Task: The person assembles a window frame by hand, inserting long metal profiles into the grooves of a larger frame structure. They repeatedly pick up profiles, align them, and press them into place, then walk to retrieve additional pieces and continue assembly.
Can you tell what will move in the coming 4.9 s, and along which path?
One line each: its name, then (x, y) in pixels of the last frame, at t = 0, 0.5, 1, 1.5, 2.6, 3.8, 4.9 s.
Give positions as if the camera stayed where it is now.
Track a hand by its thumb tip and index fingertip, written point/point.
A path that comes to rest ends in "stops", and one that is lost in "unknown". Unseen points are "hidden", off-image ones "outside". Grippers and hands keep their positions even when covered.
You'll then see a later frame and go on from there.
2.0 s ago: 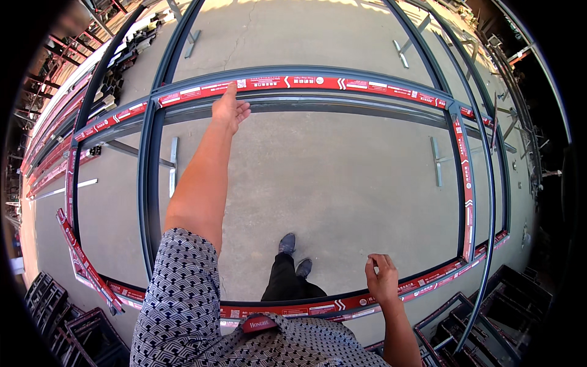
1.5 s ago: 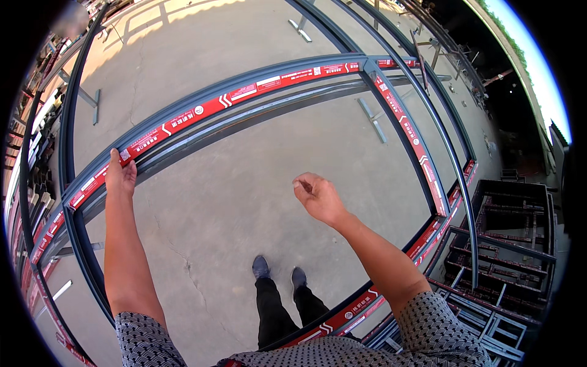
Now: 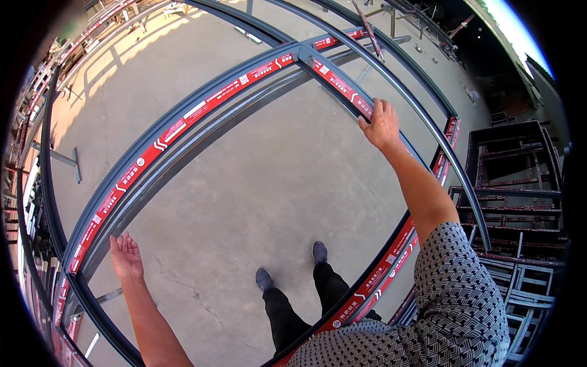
short grey profile with red film: (367, 108) (367, 108) (367, 108) (372, 124) (365, 127) (365, 123) (448, 89)
short grey profile with red film: hidden hidden (372, 123) (370, 123) (377, 113) (355, 123) (448, 90)
left hand: (110, 235)/(121, 233) (266, 223)/(268, 227) (368, 137)/(357, 147) (376, 124)/(371, 132) (371, 129)/(368, 138) (387, 131)/(375, 133) (358, 183)/(353, 188)
right hand: (361, 118)/(376, 100) (372, 143)/(381, 126) (379, 124)/(376, 124) (380, 122)/(373, 124) (387, 112)/(379, 121) (394, 160)/(381, 144) (450, 111)/(452, 104)

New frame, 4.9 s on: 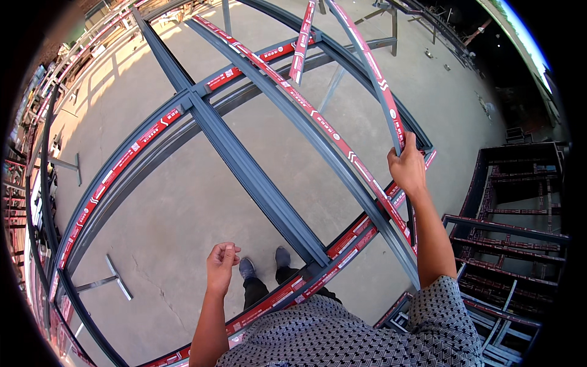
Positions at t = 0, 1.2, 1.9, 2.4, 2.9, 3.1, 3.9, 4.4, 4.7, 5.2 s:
short grey profile with red film: (393, 117) (404, 132) (409, 172) stops
short grey profile with red film: (397, 117) (407, 130) (411, 173) stops
long grey profile with red film: (96, 195) (96, 195) (111, 182) (117, 182) (113, 197) (107, 203) (85, 232) (100, 258) (167, 316) (398, 359)
long grey profile with red film: hidden hidden hidden hidden (112, 159) (104, 173) (96, 216) (108, 244) (170, 297) (386, 345)
left hand: (231, 245)/(234, 245) (157, 227)/(163, 231) (95, 186)/(102, 192) (96, 194)/(101, 195) (99, 206)/(102, 204) (100, 206)/(103, 204) (87, 208)/(101, 198) (94, 264)/(95, 246) (117, 297)/(128, 282) (364, 338)/(375, 330)
right hand: (395, 151)/(402, 139) (413, 136)/(426, 130) (191, 159)/(197, 151) (139, 128)/(143, 117) (129, 134)/(148, 130) (130, 131)/(150, 126) (139, 141)/(153, 133) (165, 239)/(170, 207) (268, 299)/(262, 285) (405, 349)/(412, 345)

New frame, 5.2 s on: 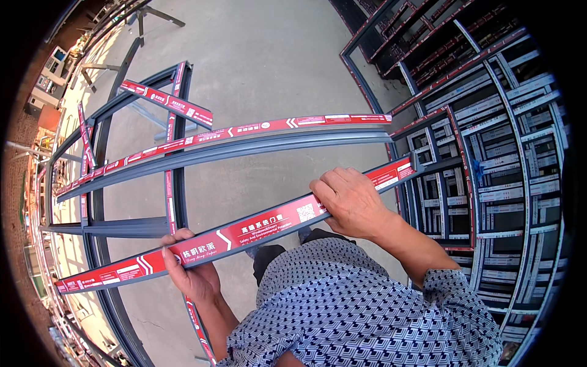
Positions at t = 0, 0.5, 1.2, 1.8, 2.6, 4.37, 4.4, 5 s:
long grey profile with red film: (225, 246) (349, 118) (382, 50) (344, 21) outside outside outside outside
long grey profile with red film: (225, 238) (329, 127) (374, 57) (341, 29) outside outside outside outside
left hand: (162, 253)/(172, 237) (366, 156)/(340, 113) (341, 137)/(336, 110) outside outside outside outside outside
right hand: (331, 204)/(323, 194) (411, 178)/(414, 164) (433, 113)/(435, 113) (398, 61)/(400, 64) (354, 6)/(356, 10) outside outside outside

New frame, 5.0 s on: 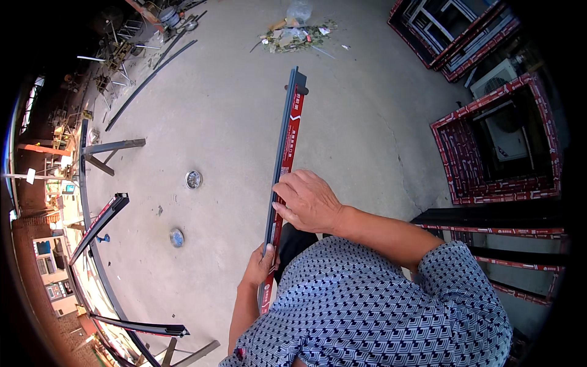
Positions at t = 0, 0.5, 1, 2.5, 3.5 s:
long grey profile with red film: (271, 234) (214, 105) (201, 44) outside outside
long grey profile with red film: (277, 234) (219, 104) (204, 44) outside outside
left hand: (272, 243)/(277, 256) (213, 116)/(223, 132) (197, 47)/(206, 59) outside outside
right hand: (278, 209)/(278, 190) (210, 80)/(225, 83) (207, 26)/(207, 33) outside outside

